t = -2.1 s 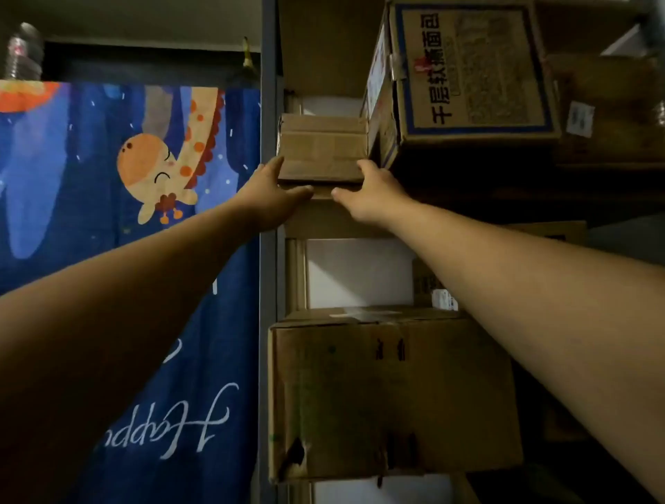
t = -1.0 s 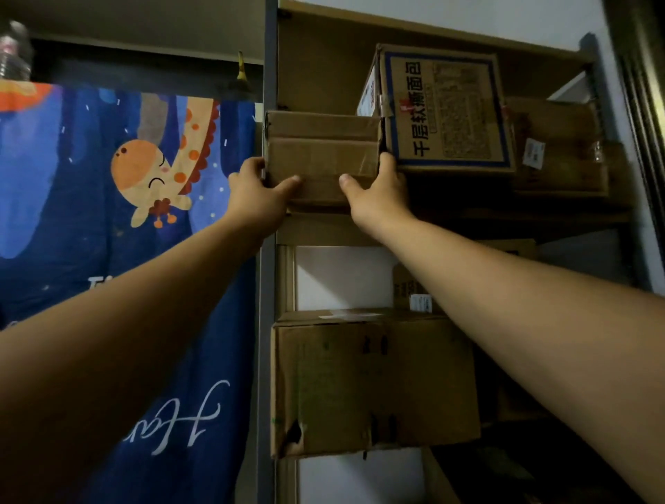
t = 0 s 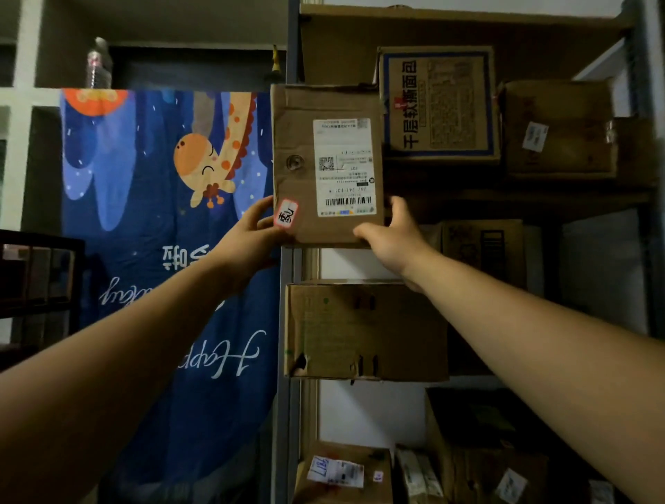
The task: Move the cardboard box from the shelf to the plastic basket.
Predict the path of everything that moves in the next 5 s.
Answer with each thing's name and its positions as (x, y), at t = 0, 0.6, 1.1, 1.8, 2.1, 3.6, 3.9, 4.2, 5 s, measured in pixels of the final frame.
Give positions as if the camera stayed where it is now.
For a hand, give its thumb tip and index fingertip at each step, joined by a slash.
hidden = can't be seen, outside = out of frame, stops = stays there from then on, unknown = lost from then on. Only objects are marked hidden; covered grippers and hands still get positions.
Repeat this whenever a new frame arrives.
long cardboard bread box with blue trim: (437, 107) (437, 107) (437, 107) (437, 107) (437, 107) (470, 82) (483, 132) (496, 157) (595, 180)
left hand: (296, 229)/(282, 197) (292, 189)/(277, 177) (302, 176)/(287, 129) (317, 195)/(312, 158) (324, 198)/(316, 159) (437, 133)/(398, 111) (459, 136)/(423, 117) (447, 86)/(441, 147) (539, 264)/(548, 259)
right hand: (356, 226)/(377, 195) (350, 207)/(366, 180) (366, 156)/(385, 127) (340, 178)/(347, 154) (336, 173)/(338, 146) (522, 130)/(580, 98) (557, 130)/(631, 89) (582, 137)/(634, 127) outside

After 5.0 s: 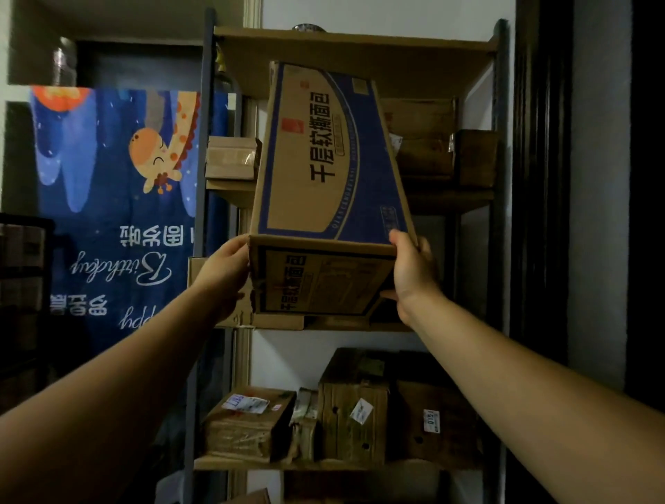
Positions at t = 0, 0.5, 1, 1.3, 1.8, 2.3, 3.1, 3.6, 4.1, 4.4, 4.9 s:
long cardboard bread box with blue trim: (327, 190) (291, 190) (273, 207) (277, 193) (265, 201) (86, 285) outside outside outside outside outside
left hand: (263, 241)/(272, 239) (236, 242)/(233, 245) (232, 288)/(227, 277) (225, 298)/(207, 251) (205, 342)/(177, 281) outside outside outside outside outside outside
right hand: (393, 232)/(397, 229) (321, 225)/(351, 214) (308, 274)/(344, 229) (331, 302)/(363, 246) (332, 350)/(362, 282) (166, 419)/(197, 345) outside/(71, 450) (34, 439)/(98, 410) (8, 436)/(80, 407) (6, 441)/(78, 407) (15, 455)/(67, 434)

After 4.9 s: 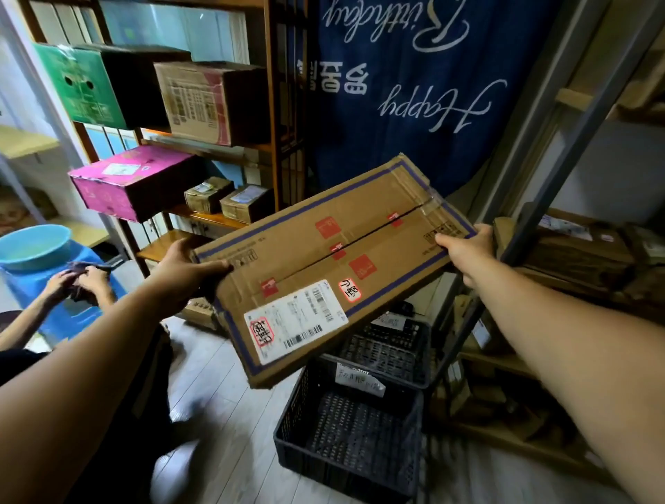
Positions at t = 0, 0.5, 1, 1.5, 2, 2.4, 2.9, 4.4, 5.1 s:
long cardboard bread box with blue trim: (332, 265) (364, 270) (381, 267) (379, 288) (377, 317) (379, 328) (375, 336) stops
left hand: (233, 269)/(211, 242) (288, 264)/(278, 235) (333, 260)/(320, 247) (340, 285)/(336, 270) (346, 315)/(339, 304) (349, 325)/(335, 314) (343, 339)/(336, 318) (350, 314)/(340, 300) (358, 305)/(352, 278)
right hand: (437, 238)/(469, 227) (448, 270)/(484, 262) (443, 289)/(476, 280) (421, 310)/(447, 305) (412, 335)/(431, 335) (413, 347)/(432, 348) (405, 356)/(421, 353) (401, 325)/(413, 325) (431, 319)/(452, 313)

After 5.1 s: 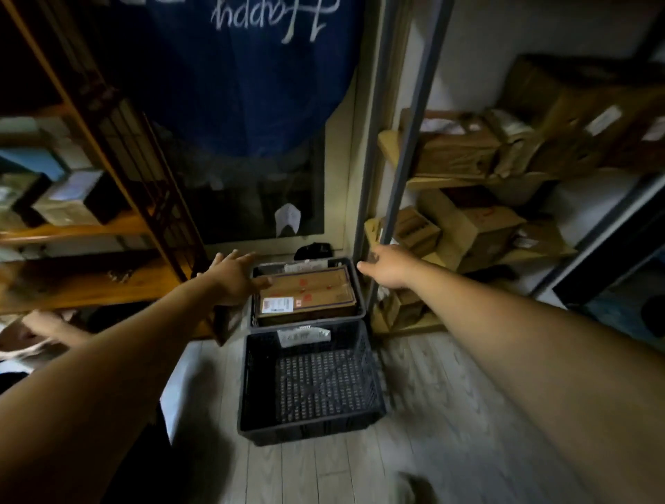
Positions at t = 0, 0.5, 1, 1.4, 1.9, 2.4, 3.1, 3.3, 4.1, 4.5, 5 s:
left hand: (273, 276)/(256, 247) (442, 168)/(406, 111) outside outside outside outside outside outside unknown
right hand: (354, 261)/(372, 246) (574, 171)/(580, 140) outside outside outside outside outside outside unknown

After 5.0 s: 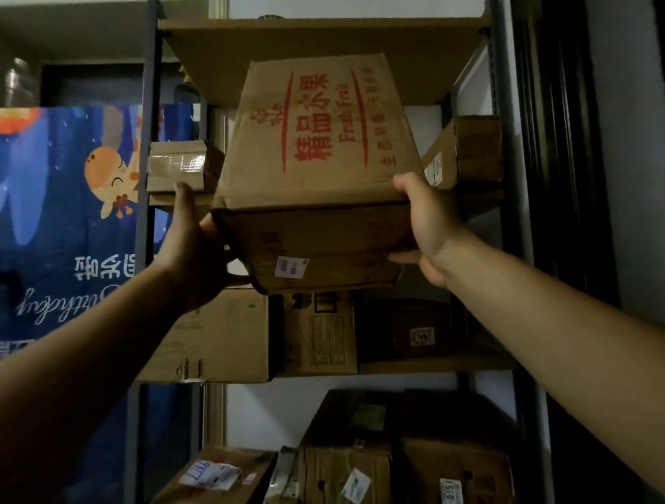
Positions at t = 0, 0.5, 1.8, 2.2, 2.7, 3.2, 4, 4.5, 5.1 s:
cardboard fruit box with red lettering: (317, 175) (333, 176) (369, 124) (346, 152) (264, 165) (169, 246) outside outside outside
left hand: (202, 184)/(249, 203) (260, 216)/(271, 234) (321, 237)/(307, 200) (291, 279)/(277, 233) (178, 292)/(175, 242) (16, 413)/(21, 354) outside outside outside
right hand: (392, 176)/(390, 185) (432, 186)/(440, 158) (425, 228)/(445, 192) (384, 262)/(418, 218) (291, 278)/(331, 241) (192, 376)/(245, 313) outside outside outside

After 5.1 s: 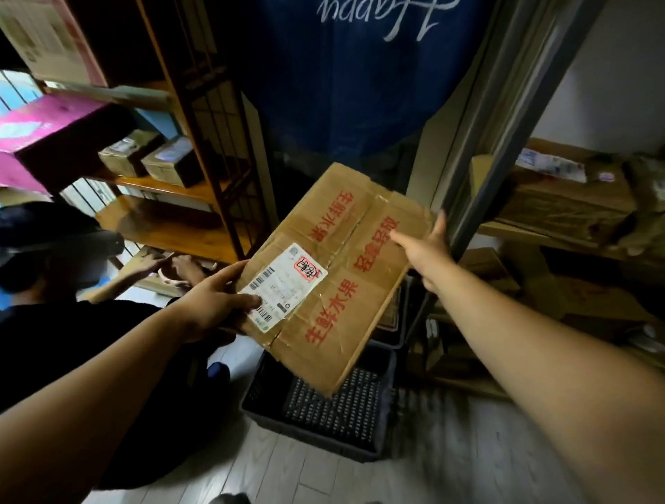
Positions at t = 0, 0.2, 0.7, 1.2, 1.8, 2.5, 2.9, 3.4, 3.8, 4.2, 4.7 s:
cardboard fruit box with red lettering: (330, 273) (312, 285) (312, 299) (326, 337) (320, 366) (318, 367) stops
left hand: (259, 305)/(256, 265) (237, 285)/(245, 252) (265, 293)/(265, 266) (289, 348)/(285, 323) (288, 385)/(283, 347) (288, 384)/(288, 355) (288, 373)/(288, 349) (288, 366)/(284, 337) (286, 384)/(285, 343) (308, 428)/(318, 362) outside
right hand: (390, 230)/(440, 207) (379, 251)/(403, 246) (356, 324)/(382, 317) (350, 363)/(378, 344) (341, 396)/(365, 377) (338, 400)/(350, 380) (334, 387)/(347, 374) (354, 374)/(366, 364) (368, 397)/(390, 370) (420, 447)/(449, 395) unknown

